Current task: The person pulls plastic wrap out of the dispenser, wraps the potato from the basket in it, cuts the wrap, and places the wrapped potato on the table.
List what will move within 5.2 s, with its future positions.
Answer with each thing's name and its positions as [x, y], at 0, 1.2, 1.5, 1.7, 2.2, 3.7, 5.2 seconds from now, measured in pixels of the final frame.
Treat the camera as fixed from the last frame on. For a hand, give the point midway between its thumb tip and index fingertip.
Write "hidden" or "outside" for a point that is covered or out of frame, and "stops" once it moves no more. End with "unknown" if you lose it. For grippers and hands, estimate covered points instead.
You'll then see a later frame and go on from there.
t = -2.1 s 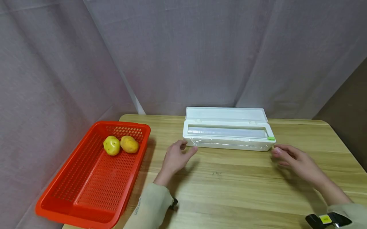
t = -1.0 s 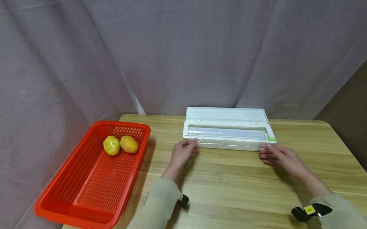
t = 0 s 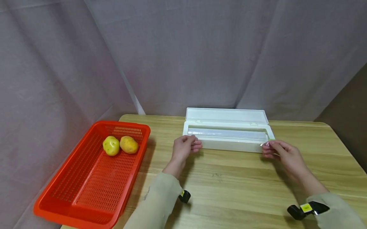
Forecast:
clear plastic wrap sheet: [231, 139] [234, 129] [235, 127] [236, 124] [239, 121] [244, 121] [236, 177]
left hand: [202, 137] [202, 121] [202, 117] [202, 114] [203, 106] [199, 106] [198, 194]
right hand: [273, 143] [278, 125] [282, 121] [284, 118] [292, 111] [321, 113] [301, 212]

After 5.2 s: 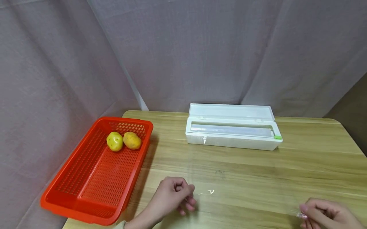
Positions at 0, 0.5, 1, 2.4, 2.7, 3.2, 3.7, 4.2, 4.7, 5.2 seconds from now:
left hand: [200, 191] [198, 201] [198, 206] [204, 183] [205, 174] [199, 166] [189, 155] [161, 139] [133, 132] [126, 134]
right hand: [307, 212] [296, 221] [292, 218] [265, 184] stops

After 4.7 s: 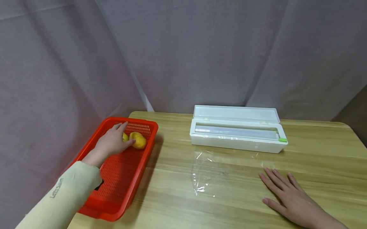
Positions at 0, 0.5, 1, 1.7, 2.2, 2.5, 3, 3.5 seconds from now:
yellow-green potato: [124, 138] [124, 138] [122, 140] [123, 139] [124, 139] [122, 138] [120, 128] [139, 121]
left hand: [138, 131] [131, 133] [130, 137] [132, 139] [132, 139] [131, 138] [130, 128] [150, 121]

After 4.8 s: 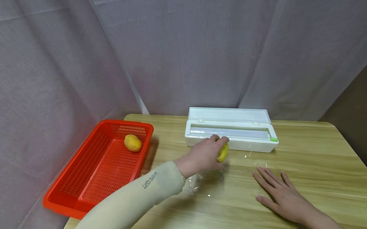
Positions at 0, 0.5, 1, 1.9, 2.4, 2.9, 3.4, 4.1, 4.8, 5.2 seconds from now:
yellow-green potato: [222, 152] [236, 162] [237, 164] [238, 166] [232, 167] stops
left hand: [230, 153] [244, 165] [245, 166] [243, 168] [241, 166] [238, 163] [224, 161] [202, 185] [197, 192] [196, 191]
right hand: [260, 184] [260, 184] [260, 184] [260, 184] [260, 184] [260, 183] [261, 183] [265, 187] [275, 209] [275, 207]

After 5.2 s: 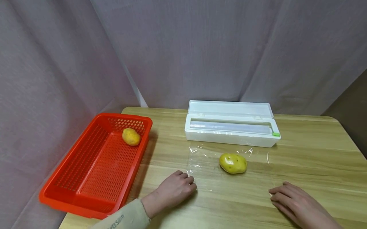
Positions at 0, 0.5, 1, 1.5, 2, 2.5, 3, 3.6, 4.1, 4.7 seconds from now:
clear plastic wrap sheet: [231, 177] [232, 177] [232, 175] [233, 167] [233, 158] [233, 157] [232, 158] [233, 159] [234, 158] [243, 159]
left hand: [195, 187] [198, 187] [198, 183] [197, 167] [196, 157] [198, 154] [199, 156] [201, 158] [221, 151] [241, 159]
right hand: [276, 203] [277, 200] [280, 196] [280, 181] [277, 167] [275, 161] [272, 159] stops

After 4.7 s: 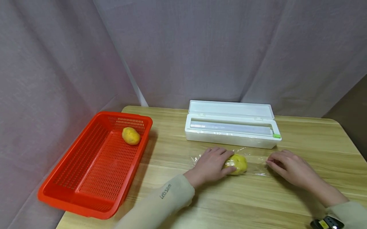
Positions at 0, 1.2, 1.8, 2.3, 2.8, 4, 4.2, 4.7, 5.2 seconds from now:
clear plastic wrap sheet: [243, 160] [236, 158] [234, 156] [232, 153] [232, 152] [232, 148] stops
yellow-green potato: [236, 164] [234, 163] [234, 162] [232, 159] [233, 157] [232, 152] stops
left hand: [241, 160] [238, 157] [234, 162] [233, 159] [235, 156] [235, 151] stops
right hand: [272, 162] [246, 167] [245, 164] [241, 159] [242, 156] [241, 151] [240, 150] [242, 148] [240, 151]

